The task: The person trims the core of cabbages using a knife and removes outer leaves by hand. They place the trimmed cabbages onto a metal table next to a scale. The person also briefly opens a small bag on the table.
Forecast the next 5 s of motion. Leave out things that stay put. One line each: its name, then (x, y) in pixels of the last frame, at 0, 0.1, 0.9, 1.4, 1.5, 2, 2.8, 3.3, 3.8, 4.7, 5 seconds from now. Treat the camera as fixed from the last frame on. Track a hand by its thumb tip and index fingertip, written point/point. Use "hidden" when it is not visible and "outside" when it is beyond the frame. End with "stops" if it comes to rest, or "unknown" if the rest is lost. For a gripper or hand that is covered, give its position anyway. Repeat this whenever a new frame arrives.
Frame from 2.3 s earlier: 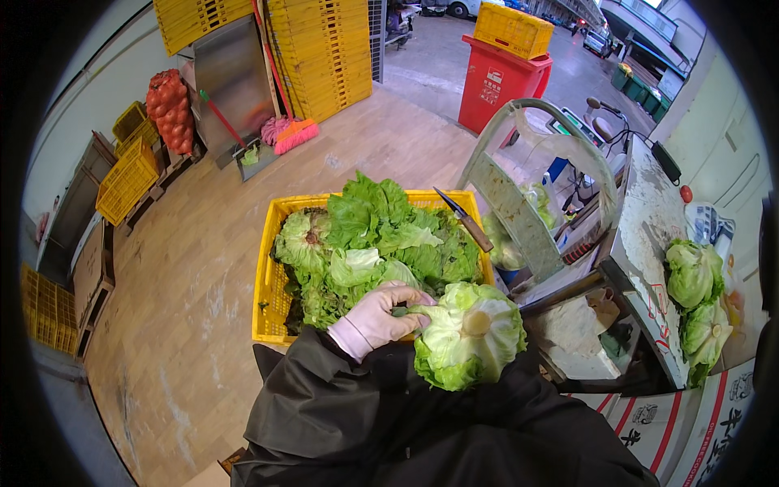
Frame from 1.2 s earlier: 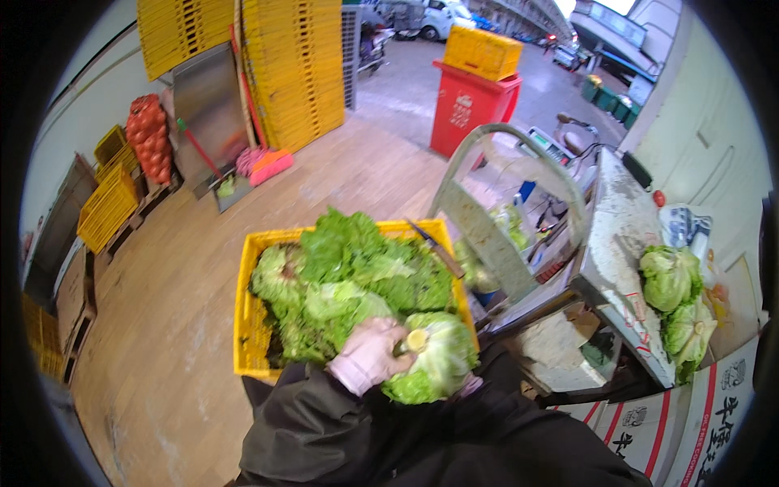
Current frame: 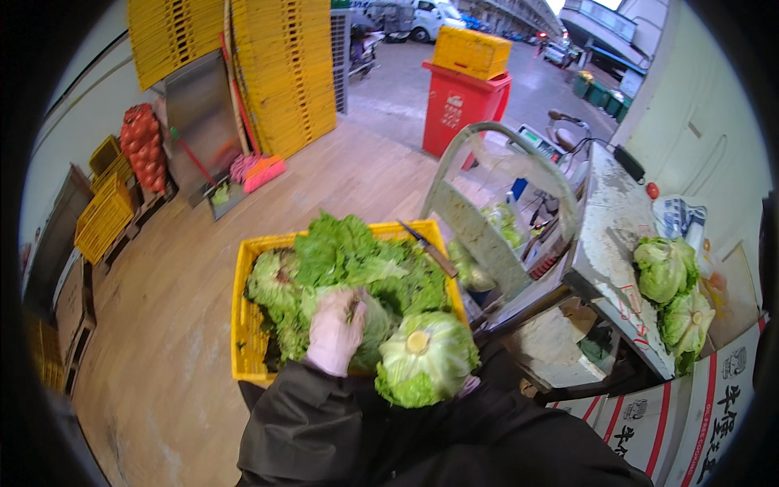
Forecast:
pale green lettuce head: (426, 359) (429, 353) (421, 348) (410, 335) (389, 323) (320, 310) (379, 377) (377, 370) (380, 361) (370, 368) (379, 370)
wooden-handled knife: (430, 248) (430, 248) (430, 248) (430, 248) (430, 248) (430, 248) (430, 248) (430, 248) (430, 248) (427, 267) (445, 302)
left hand: (362, 308)/(360, 295) (353, 304)/(347, 288) (396, 339)/(387, 333) (369, 305)/(379, 302) (356, 293)/(377, 288) (311, 311)/(331, 268) (378, 340)/(362, 341) (359, 341)/(344, 330) (383, 383)/(357, 348) (370, 395)/(350, 354) (390, 386)/(363, 357)
right hand: (432, 344)/(413, 329) (441, 336)/(418, 323) (465, 325)/(427, 320) (459, 314)/(432, 303) (478, 304)/(435, 298) (500, 295)/(452, 295) (392, 376)/(393, 337) (391, 363)/(392, 338) (392, 349)/(392, 341) (426, 285)/(427, 271) (446, 308)/(447, 295)

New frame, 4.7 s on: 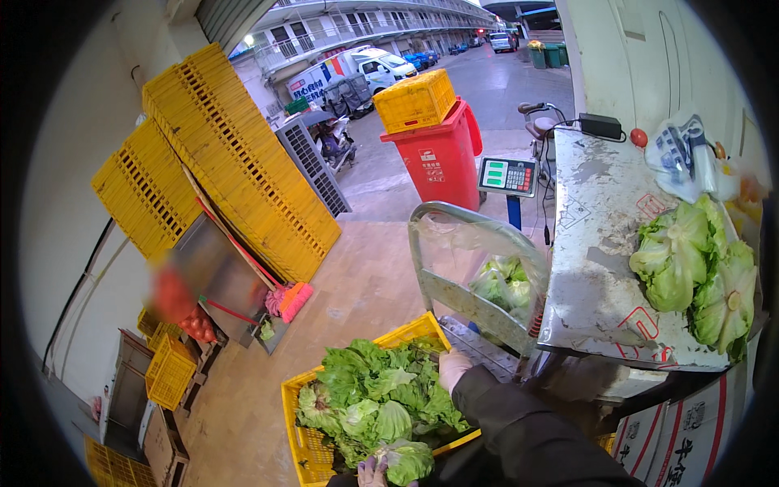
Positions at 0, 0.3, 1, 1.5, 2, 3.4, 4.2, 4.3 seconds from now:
wooden-handled knife: (441, 354) (453, 391) (446, 449) (439, 450) (421, 447) (435, 450) (426, 446) (427, 446)
left hand: (410, 483)/(382, 457) (421, 475)/(390, 458) (442, 482)/(404, 460) (444, 482)/(408, 459) (443, 476)/(406, 455) (440, 483)/(412, 461) (442, 478)/(412, 455) (443, 477)/(413, 454)
right hand: (446, 371)/(445, 356) (456, 396)/(456, 382) (473, 460)/(460, 442) (463, 459)/(450, 443) (436, 453)/(432, 439) (456, 456)/(445, 438) (445, 453)/(438, 437) (443, 452)/(437, 437)

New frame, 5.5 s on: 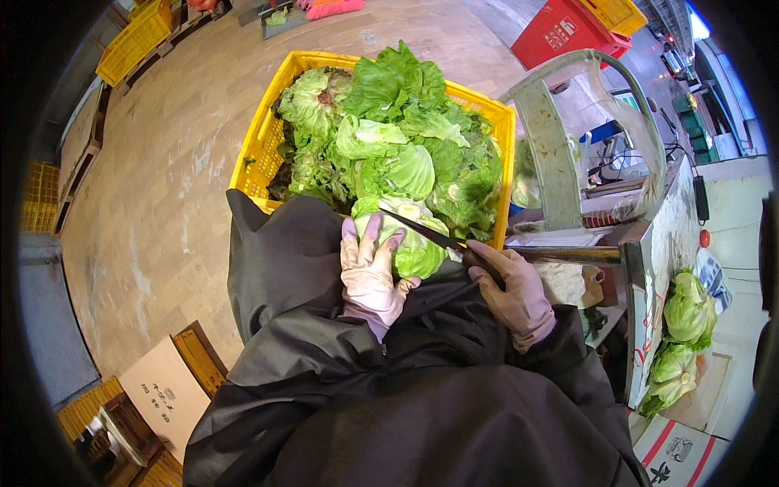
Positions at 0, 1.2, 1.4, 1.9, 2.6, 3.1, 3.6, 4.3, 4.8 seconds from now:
pale green lettuce head: (405, 239) (407, 238) (400, 236) (401, 250) (397, 243) (395, 246) stops
wooden-handled knife: (448, 243) (455, 218) (447, 215) (442, 235) (433, 238) (438, 241) (444, 236) (429, 204) (435, 236)
left hand: (409, 285)/(402, 233) (409, 283)/(406, 237) (409, 277)/(378, 221) (395, 248)/(356, 209) (404, 250)/(355, 206) (401, 249)/(359, 205) (399, 246)/(360, 205) (402, 254)/(361, 208) (396, 250)/(350, 209)
right hand: (475, 272)/(476, 242) (457, 223)/(455, 212) (446, 217)/(444, 211) (451, 267)/(447, 252) (455, 271)/(451, 251) (472, 266)/(471, 241) (476, 264)/(476, 237) (449, 228)/(445, 215) (465, 256)/(459, 239)

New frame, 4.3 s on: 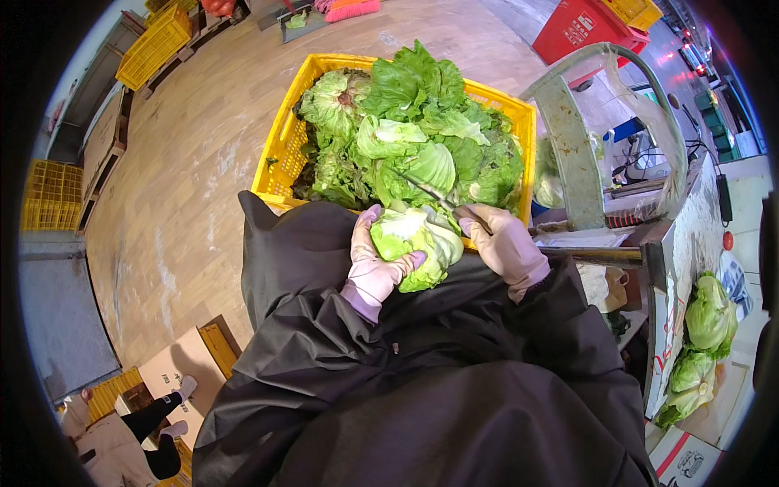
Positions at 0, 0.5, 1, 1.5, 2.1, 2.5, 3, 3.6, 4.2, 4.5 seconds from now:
pale green lettuce head: (416, 247) (411, 248) (413, 248) (412, 249) (417, 250) (430, 250) (401, 238) stops
wooden-handled knife: (446, 202) (451, 233) (452, 236) (437, 223) (462, 205) (480, 237) (446, 237) (445, 231) (439, 226) (437, 215)
left hand: (419, 252)/(378, 206) (412, 248)/(368, 208) (413, 251)/(371, 210) (413, 255)/(372, 211) (410, 254)/(362, 205) (380, 208)/(395, 204) (403, 240)/(352, 207) (407, 243)/(359, 202) (399, 236)/(360, 204) (403, 242)/(365, 206)
right hand: (466, 225)/(462, 213) (482, 254)/(476, 237) (481, 254)/(474, 241) (460, 234)/(455, 223) (476, 220)/(462, 221) (489, 249)/(472, 245) (455, 245)/(444, 244) (475, 254)/(473, 232) (466, 243)/(463, 224) (463, 226)/(460, 209)

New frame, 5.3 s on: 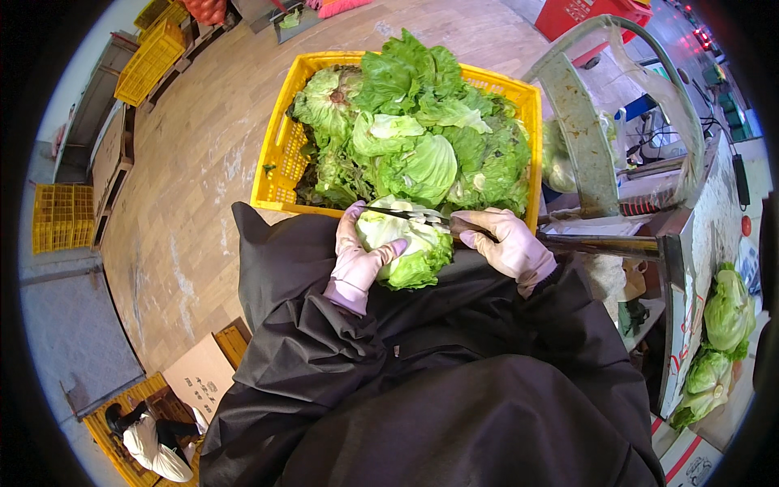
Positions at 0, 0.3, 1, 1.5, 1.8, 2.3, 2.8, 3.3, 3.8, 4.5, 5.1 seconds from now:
pale green lettuce head: (405, 243) (406, 245) (407, 245) (407, 244) (406, 244) (397, 246) (379, 232) (392, 238) (488, 191) (736, 189) (749, 248)
wooden-handled knife: (436, 220) (434, 217) (437, 222) (439, 221) (433, 208) (507, 212) (485, 214) (509, 221) stops
left hand: (402, 242)/(366, 206) (404, 242)/(367, 206) (406, 243)/(366, 207) (404, 245)/(365, 208) (404, 246)/(365, 209) (397, 248)/(360, 206) (367, 228)/(348, 197) (389, 249)/(363, 205) (459, 282)/(413, 173) (330, 172)/(309, 144) (346, 175)/(330, 154)
right hand: (466, 238)/(457, 220) (458, 228)/(450, 216) (467, 238)/(462, 223) (472, 235)/(463, 222) (459, 221)/(456, 205) (518, 224)/(518, 226) (469, 209)/(481, 204) (396, 278)/(410, 216) (536, 232)/(507, 187) unknown

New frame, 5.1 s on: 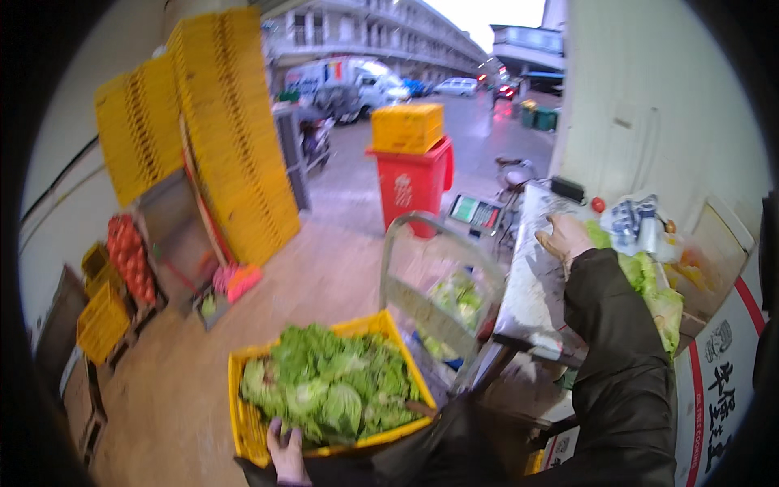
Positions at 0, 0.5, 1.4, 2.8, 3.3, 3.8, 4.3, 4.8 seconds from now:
yellow plastic crate of lettuce: (329, 388) (329, 395) (344, 412) (345, 415) (345, 418) (341, 415) (336, 407) (329, 407)
lettuce head with browned leaves: (260, 380) (260, 380) (260, 380) (273, 376) (272, 384) (274, 384) (272, 370) (356, 414)
large dark green lettuce leaves: (307, 352) (307, 352) (317, 348) (343, 392) (343, 392) (343, 392) (343, 392) hidden
left hand: (296, 428)/(282, 419) (291, 435)/(295, 430) (309, 355)/(275, 346) (281, 390)/(271, 400) (277, 385)/(248, 409) (270, 393)/(245, 408) (250, 381)/(242, 380) (352, 420)/(305, 417)
right hand: (542, 237)/(553, 227) (422, 382)/(439, 365) (434, 378)/(441, 375) (433, 380)/(440, 377) (432, 379)/(439, 377) (429, 381)/(437, 379) (421, 378)/(430, 380) (419, 376)/(427, 380)

